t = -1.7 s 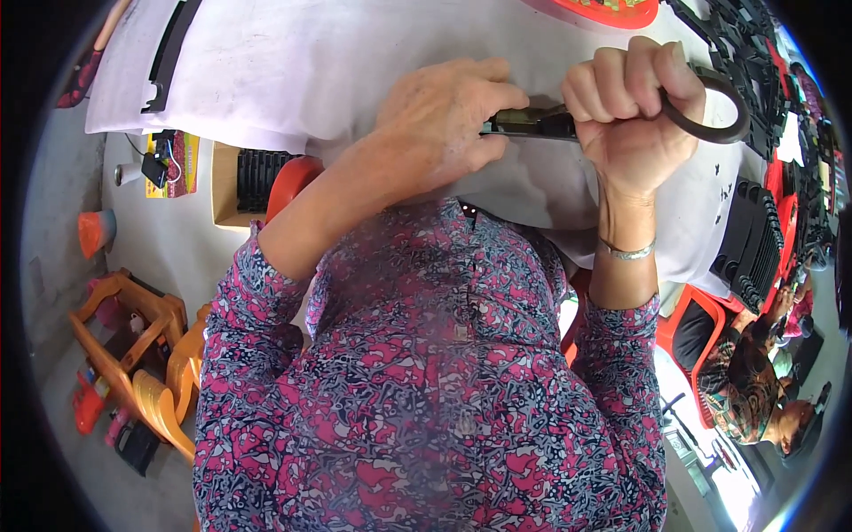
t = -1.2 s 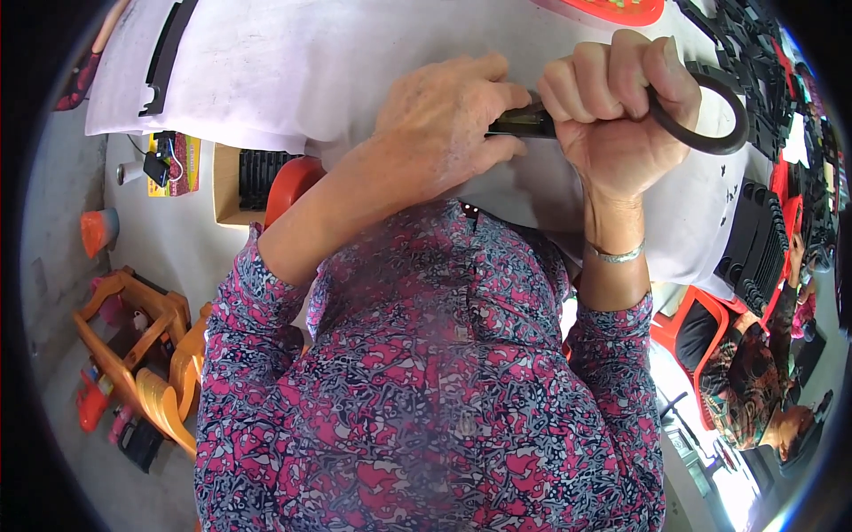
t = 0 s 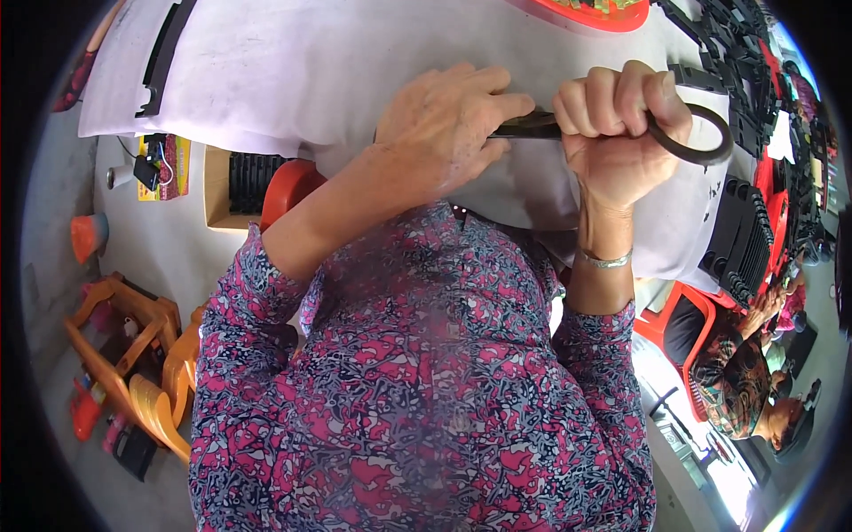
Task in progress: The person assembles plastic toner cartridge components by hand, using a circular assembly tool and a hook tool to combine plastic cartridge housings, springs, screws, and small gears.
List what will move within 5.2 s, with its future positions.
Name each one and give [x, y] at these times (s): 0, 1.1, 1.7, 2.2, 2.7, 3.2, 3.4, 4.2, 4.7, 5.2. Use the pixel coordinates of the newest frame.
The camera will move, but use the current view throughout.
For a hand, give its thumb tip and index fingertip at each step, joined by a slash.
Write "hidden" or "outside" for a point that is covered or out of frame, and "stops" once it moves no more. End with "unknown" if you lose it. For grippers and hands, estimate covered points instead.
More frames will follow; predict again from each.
metal rod tool with ring handle: [636, 125] [709, 125] [659, 134] [657, 126] stops
long black plastic housing: [495, 126] [508, 124] [512, 121] [514, 116] [514, 116] [514, 116] [514, 116] [504, 114] stops
small flat black plastic strip: hidden hidden hidden hidden outside [559, 74] [529, 90] [513, 109] [514, 114] [514, 118]
left hand: [497, 143]/[520, 111] [486, 143]/[509, 103] [474, 131]/[500, 100] [475, 117]/[469, 61] [481, 140]/[477, 82] [497, 80]/[510, 63] [501, 95]/[514, 80] [484, 128]/[501, 75] [487, 131]/[499, 97] [493, 138]/[510, 87]
right hand: [664, 68]/[633, 131] [745, 91]/[720, 133] [643, 95]/[649, 99] outside outside [583, 88]/[586, 68] [555, 102]/[556, 79] [552, 119]/[554, 116] [545, 122]/[551, 123] [551, 120]/[561, 119]

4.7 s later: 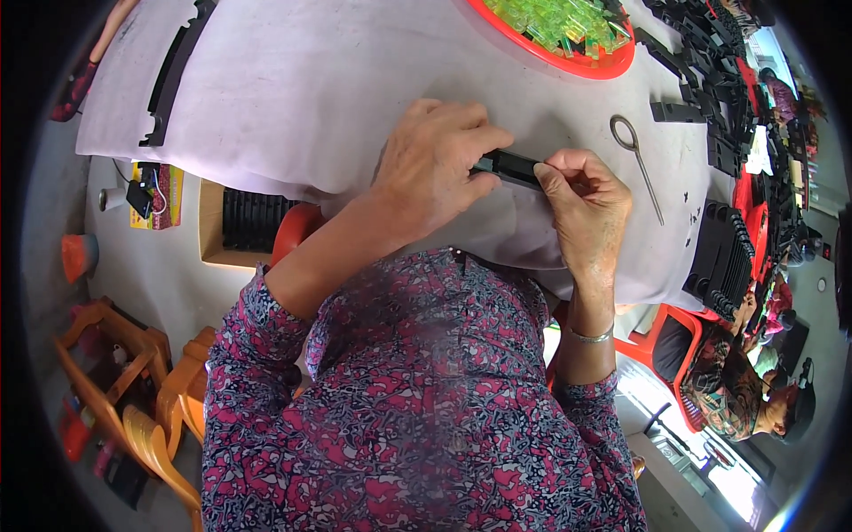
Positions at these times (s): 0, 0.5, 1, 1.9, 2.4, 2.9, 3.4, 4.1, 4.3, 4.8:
small flat black plastic strip: [513, 162] [513, 167] [509, 168] [512, 166] [512, 165] [511, 164] [508, 166] [505, 149] [500, 150] [511, 155]
left hand: [487, 179]/[500, 147] [492, 186]/[510, 138] [491, 188]/[509, 142] [476, 187]/[498, 170] [473, 186]/[500, 168] [475, 184]/[496, 164] [467, 191]/[492, 171] [469, 171]/[487, 153] stops
right hand: [540, 169]/[546, 169] [546, 168]/[556, 166] [542, 167]/[563, 162] [546, 168]/[560, 158] [536, 199]/[560, 165] [511, 193]/[517, 171] [509, 189]/[511, 172] [513, 173]/[503, 157] [509, 172]/[499, 157] [569, 168]/[566, 158]

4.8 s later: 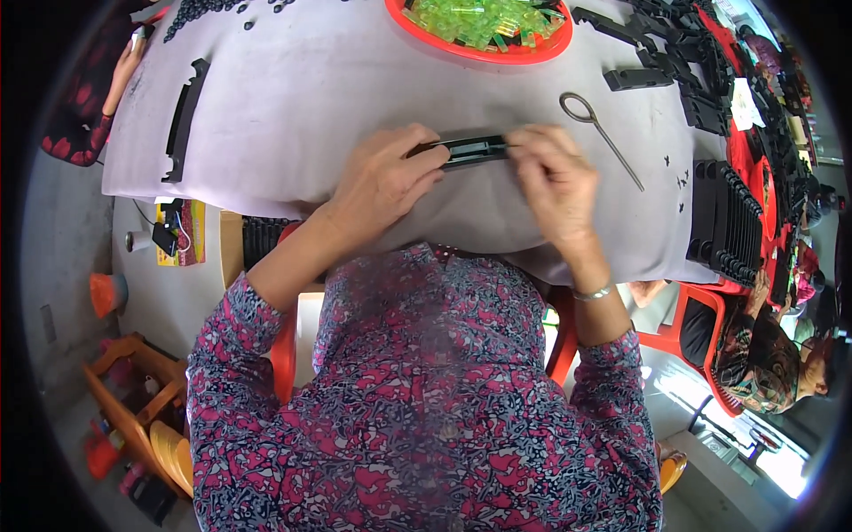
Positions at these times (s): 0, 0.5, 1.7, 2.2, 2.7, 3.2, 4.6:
metal rod tool with ring handle: [604, 134] [604, 136] [571, 106] [520, 97] [558, 99] [585, 99] [593, 95]
left hand: [435, 175]/[443, 154] [466, 168]/[469, 150] [462, 180]/[479, 158] [463, 180]/[478, 159] [457, 182]/[476, 158] stops
right hand: [523, 151]/[516, 141] [574, 120]/[591, 105] [612, 46]/[580, 109] [519, 41]/[531, 105] [577, 45]/[564, 106] [603, 53]/[589, 105] [612, 55]/[602, 101]

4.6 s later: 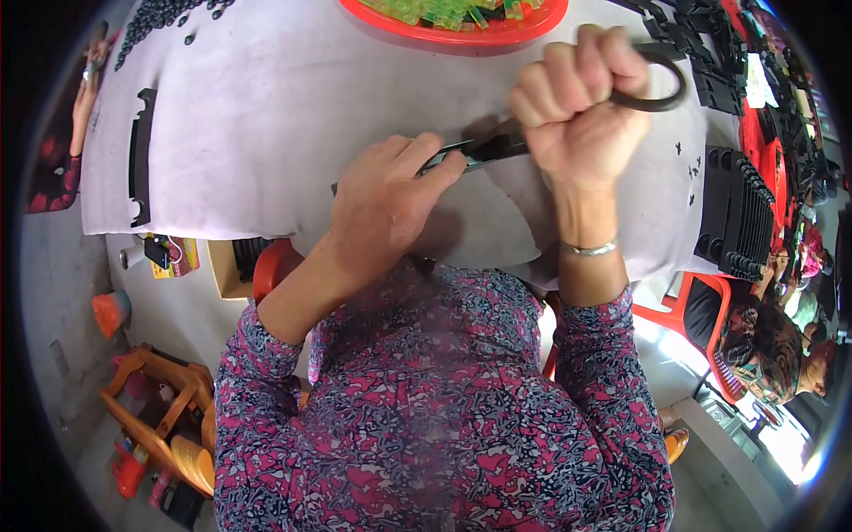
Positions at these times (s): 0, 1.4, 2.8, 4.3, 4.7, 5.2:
metal rod tool with ring handle: [599, 96] [605, 130] stops
long black plastic housing: [447, 160] [430, 162] [425, 159] [427, 162] [432, 161] [425, 155]
small flat black plastic strip: [451, 157] [432, 160] hidden [427, 162] [429, 161] [428, 154]
left hand: [433, 184]/[450, 161] [413, 188]/[412, 154] [399, 174]/[411, 148] [415, 186]/[417, 144] [415, 185]/[417, 143] [401, 176]/[412, 138]
right hand: [623, 37]/[608, 96] [459, 199]/[487, 147] [439, 200]/[415, 181] [480, 191]/[450, 164] [472, 195]/[442, 169] [496, 193]/[482, 140]

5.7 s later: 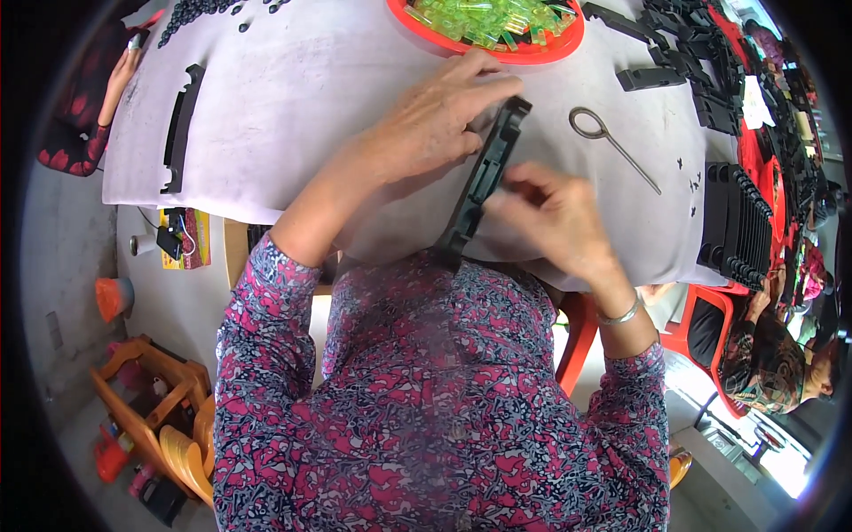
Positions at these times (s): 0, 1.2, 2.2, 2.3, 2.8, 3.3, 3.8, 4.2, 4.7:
metal rod tool with ring handle: [618, 145] [669, 139] [552, 122] [543, 122] [547, 104] [527, 121] [558, 113] [566, 111] [558, 128]
long black plastic housing: [485, 180] [462, 156] [466, 163] [466, 164] [465, 166] [458, 171] [472, 168] stops
small flat black plastic strip: [486, 178] [464, 156] hidden hidden hidden hidden hidden hidden hidden
left hand: [471, 131]/[511, 95] [457, 180]/[465, 159] [459, 187]/[473, 168] [457, 187]/[472, 165] [458, 190]/[474, 169] [459, 196]/[478, 170] [462, 191]/[479, 167] stops
right hand: [501, 203]/[511, 179] [716, 104]/[690, 97] [586, 61]/[562, 126] [544, 65]/[542, 134] [551, 57]/[556, 125] [501, 115]/[514, 136] [557, 87]/[554, 137] [579, 71]/[571, 125] [558, 89]/[560, 142]

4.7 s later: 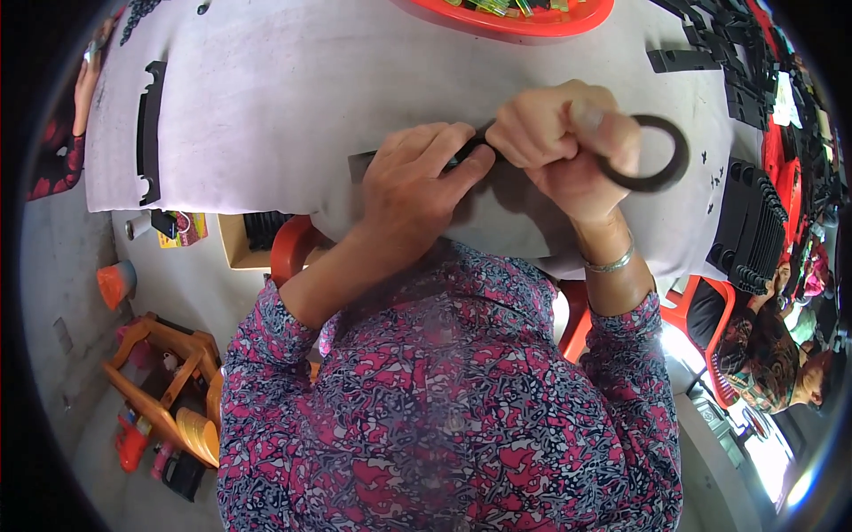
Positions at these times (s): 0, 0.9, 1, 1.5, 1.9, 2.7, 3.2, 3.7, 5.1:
metal rod tool with ring handle: [579, 149] [558, 132] [585, 123] [591, 127] [582, 147] [606, 124] [596, 132] [613, 132] [606, 142]
right hand: [586, 96]/[577, 147] [573, 78]/[566, 138] [613, 73]/[585, 130] [625, 75]/[597, 132] [593, 100]/[585, 150] [638, 83]/[606, 132] [616, 93]/[593, 142] [641, 94]/[611, 139] [644, 106]/[606, 146]

